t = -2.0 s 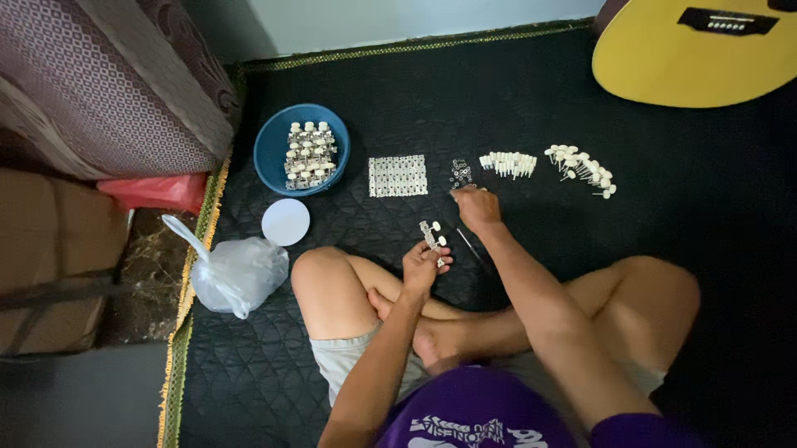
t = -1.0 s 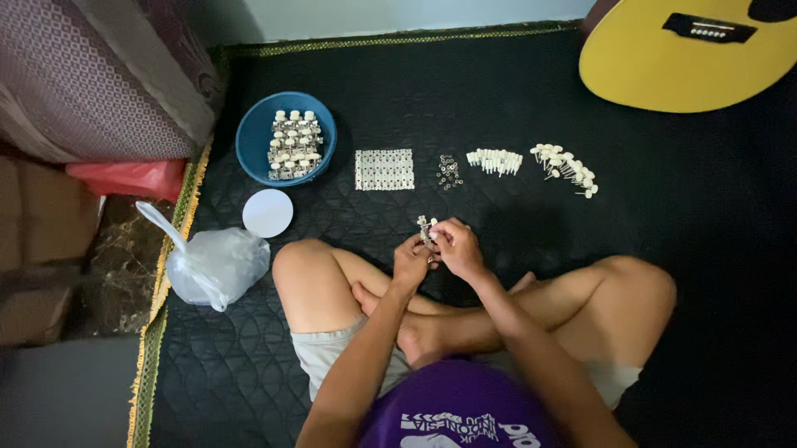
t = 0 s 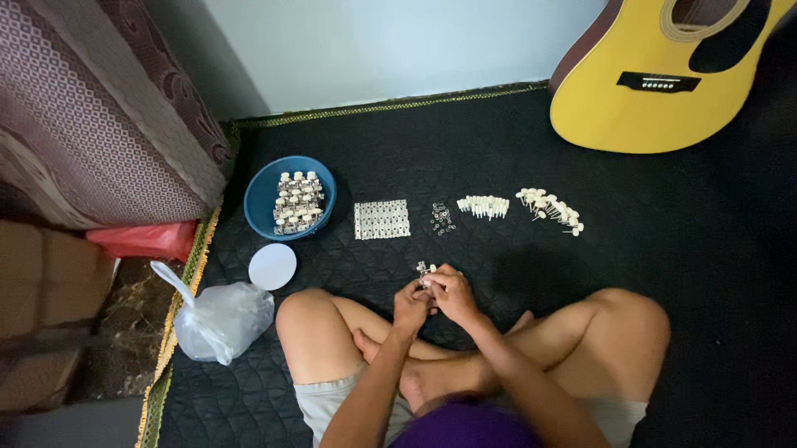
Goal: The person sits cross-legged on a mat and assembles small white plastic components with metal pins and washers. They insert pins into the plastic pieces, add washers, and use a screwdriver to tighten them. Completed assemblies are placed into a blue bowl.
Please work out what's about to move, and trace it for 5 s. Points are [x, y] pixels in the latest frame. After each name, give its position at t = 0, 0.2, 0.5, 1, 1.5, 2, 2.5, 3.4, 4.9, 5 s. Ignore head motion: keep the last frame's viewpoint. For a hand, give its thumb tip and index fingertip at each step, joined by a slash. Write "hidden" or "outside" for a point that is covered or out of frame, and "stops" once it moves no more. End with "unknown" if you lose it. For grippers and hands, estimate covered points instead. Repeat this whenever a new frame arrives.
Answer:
metal guitar tuner plate with white knobs: [425, 280] [425, 279] [424, 280] [426, 281] [426, 283] [425, 283] [429, 282] [419, 276] [404, 266] [405, 267]
black-handled screwdriver: hidden hidden hidden hidden hidden hidden hidden [454, 286] [430, 278] [430, 278]
left hand: [429, 293]/[428, 279] [429, 292]/[427, 278] [426, 295]/[428, 281] [427, 298]/[431, 282] [429, 300]/[432, 284] [426, 299]/[431, 286] [432, 292]/[430, 281] [425, 285]/[416, 272] [406, 274]/[398, 259] [405, 275]/[396, 259]
right hand: [430, 281]/[421, 278] [430, 281]/[421, 280] [428, 283]/[421, 283] [428, 285]/[427, 286] [427, 287]/[429, 289] [426, 286]/[427, 285] [430, 284]/[430, 281] [454, 295]/[456, 285] [432, 283]/[427, 274] [431, 284]/[426, 276]

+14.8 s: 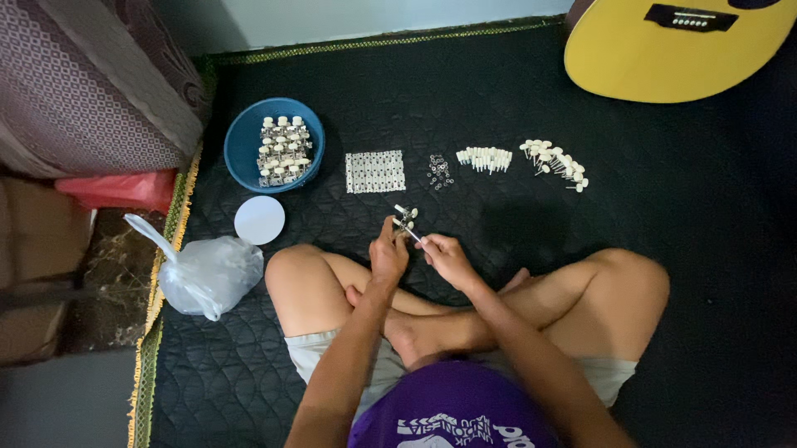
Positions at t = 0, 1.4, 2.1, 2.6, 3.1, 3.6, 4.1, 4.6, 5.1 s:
metal guitar tuner plate with white knobs: [405, 225] [411, 236] [415, 241] [415, 241] [411, 241] [412, 244] [413, 242] [414, 241] [416, 232]
black-handled screwdriver: [422, 244] hidden [442, 236] stops
left hand: [403, 236]/[395, 214] [412, 234]/[415, 229] [419, 237]/[421, 234] [420, 235]/[426, 237] [417, 235]/[421, 237] [415, 238]/[416, 238] [416, 236]/[418, 236] [419, 237]/[419, 235] [424, 233]/[420, 227]
right hand: [424, 238]/[418, 247] [421, 238]/[419, 245] [425, 235]/[420, 254] [426, 239]/[423, 251] [421, 241]/[423, 243] [418, 243]/[422, 243] [425, 240]/[422, 241] [425, 239]/[424, 248] [532, 165]/[533, 164]

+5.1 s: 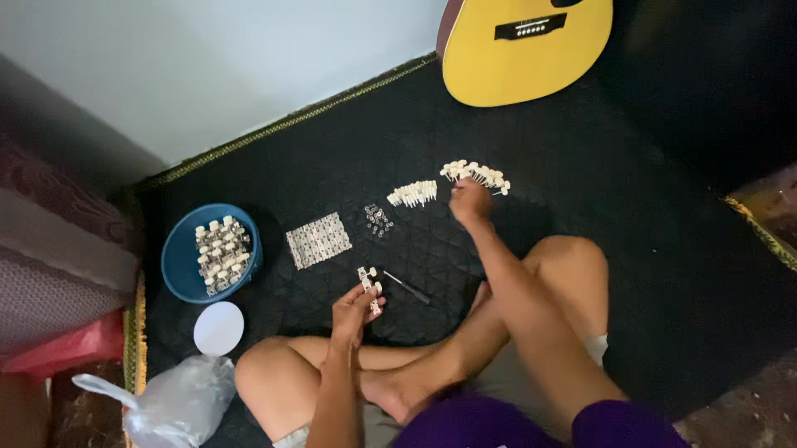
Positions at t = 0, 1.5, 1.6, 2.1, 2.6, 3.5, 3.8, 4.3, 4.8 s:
right hand: [454, 191]/[455, 189] [381, 300]/[374, 293] [380, 300]/[373, 294] [377, 300]/[370, 296] [378, 303]/[372, 304] [382, 295]/[382, 298] [375, 296]/[373, 286] [380, 289]/[386, 303] [383, 306]/[379, 304]

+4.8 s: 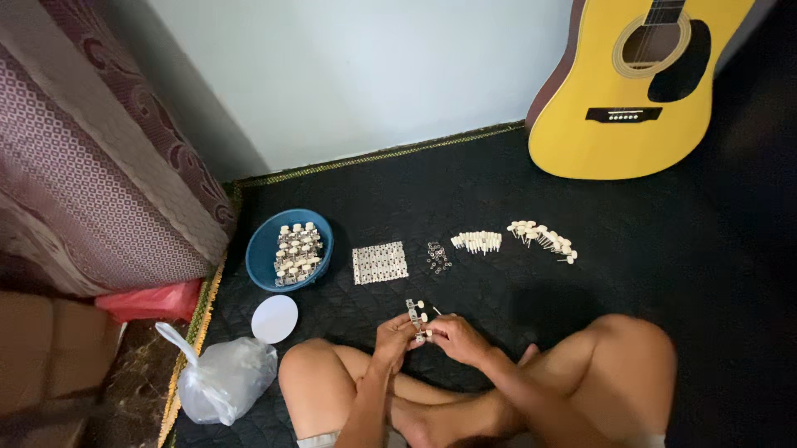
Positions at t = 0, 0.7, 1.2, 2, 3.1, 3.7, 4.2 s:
metal guitar tuner plate with white knobs: [416, 321] [415, 319] [415, 315] [414, 312] [409, 305] stops
tuning key with white knob and metal shaft: [427, 333] [425, 328] [429, 324] [431, 321] [427, 308] stops
white plastic string post with metal pin: hidden hidden hidden hidden [469, 264] [434, 319] [426, 316]
left hand: [421, 324]/[423, 314] [420, 323]/[416, 313] [422, 319]/[417, 305] [422, 320]/[416, 306] [417, 308]/[412, 301] stops
right hand: [430, 336]/[426, 333] [427, 329]/[422, 323] [424, 338]/[426, 328] [435, 319]/[435, 305] [468, 263]/[473, 257] [429, 311]/[428, 305] [426, 307]/[420, 305]

